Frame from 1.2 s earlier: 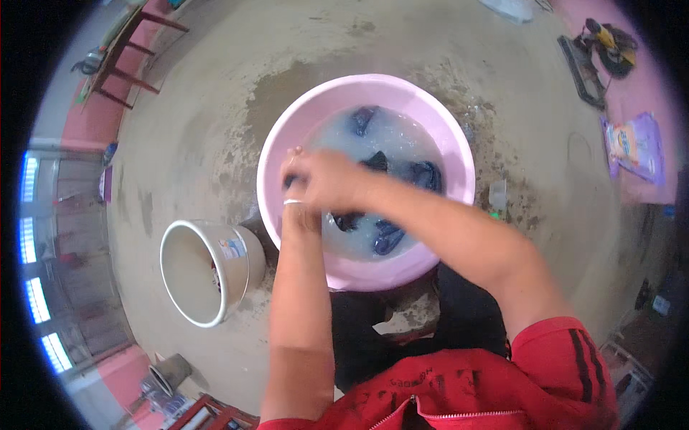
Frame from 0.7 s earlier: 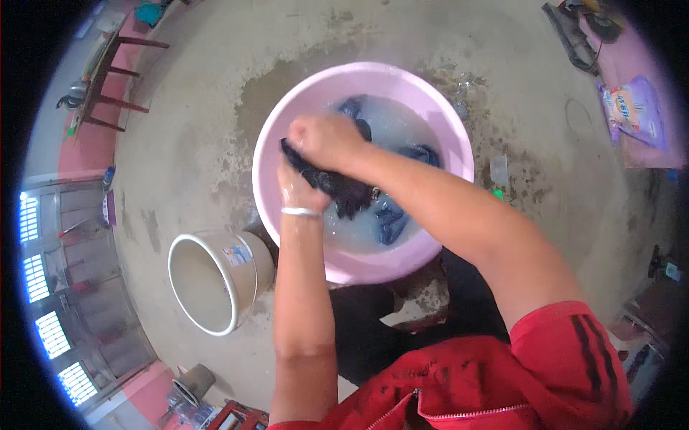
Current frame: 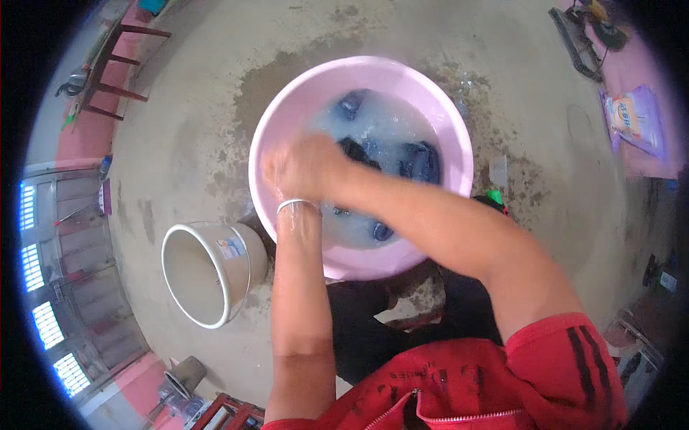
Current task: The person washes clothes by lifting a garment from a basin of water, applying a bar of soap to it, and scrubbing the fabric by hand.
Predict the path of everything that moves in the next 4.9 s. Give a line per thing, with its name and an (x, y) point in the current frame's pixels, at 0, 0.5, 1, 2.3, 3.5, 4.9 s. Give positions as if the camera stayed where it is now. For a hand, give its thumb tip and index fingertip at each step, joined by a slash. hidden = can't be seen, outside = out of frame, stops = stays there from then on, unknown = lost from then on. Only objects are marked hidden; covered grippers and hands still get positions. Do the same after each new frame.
wet black garment: (344, 172) (358, 169) (345, 170) (329, 167) (334, 188) (350, 167)
left hand: (289, 146)/(301, 128) (333, 140)/(343, 137) (282, 145)/(293, 134) (277, 138)/(288, 141) (296, 131)/(312, 116) (278, 139)/(299, 125)
right hand: (289, 150)/(298, 153) (313, 118)/(327, 118) (302, 136)/(296, 133) (332, 142)/(318, 142) (300, 142)/(304, 136) (276, 166)/(282, 155)

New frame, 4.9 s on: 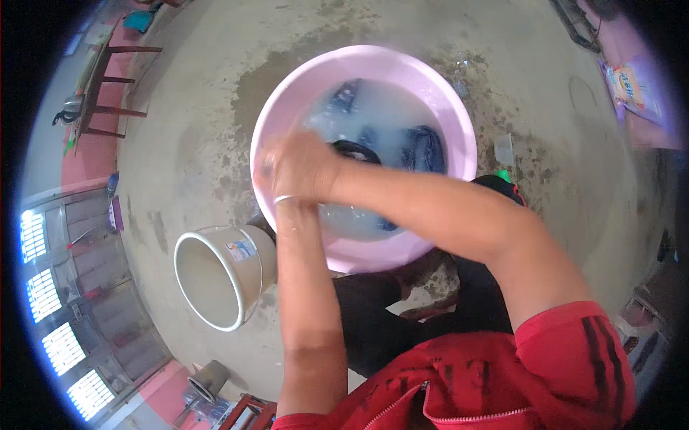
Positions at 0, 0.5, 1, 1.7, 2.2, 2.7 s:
wet black garment: (342, 163) (336, 159) (342, 170) (311, 161) (335, 167) (341, 185)
left hand: (267, 143)/(286, 127) (301, 151)/(296, 139) (275, 137)/(296, 120) (230, 172)/(237, 156) (249, 171)/(266, 147) (320, 177)/(307, 146)
right hand: (265, 171)/(270, 160) (313, 118)/(314, 116) (269, 167)/(274, 160) (326, 159)/(317, 146) (264, 179)/(274, 165) (287, 163)/(295, 145)

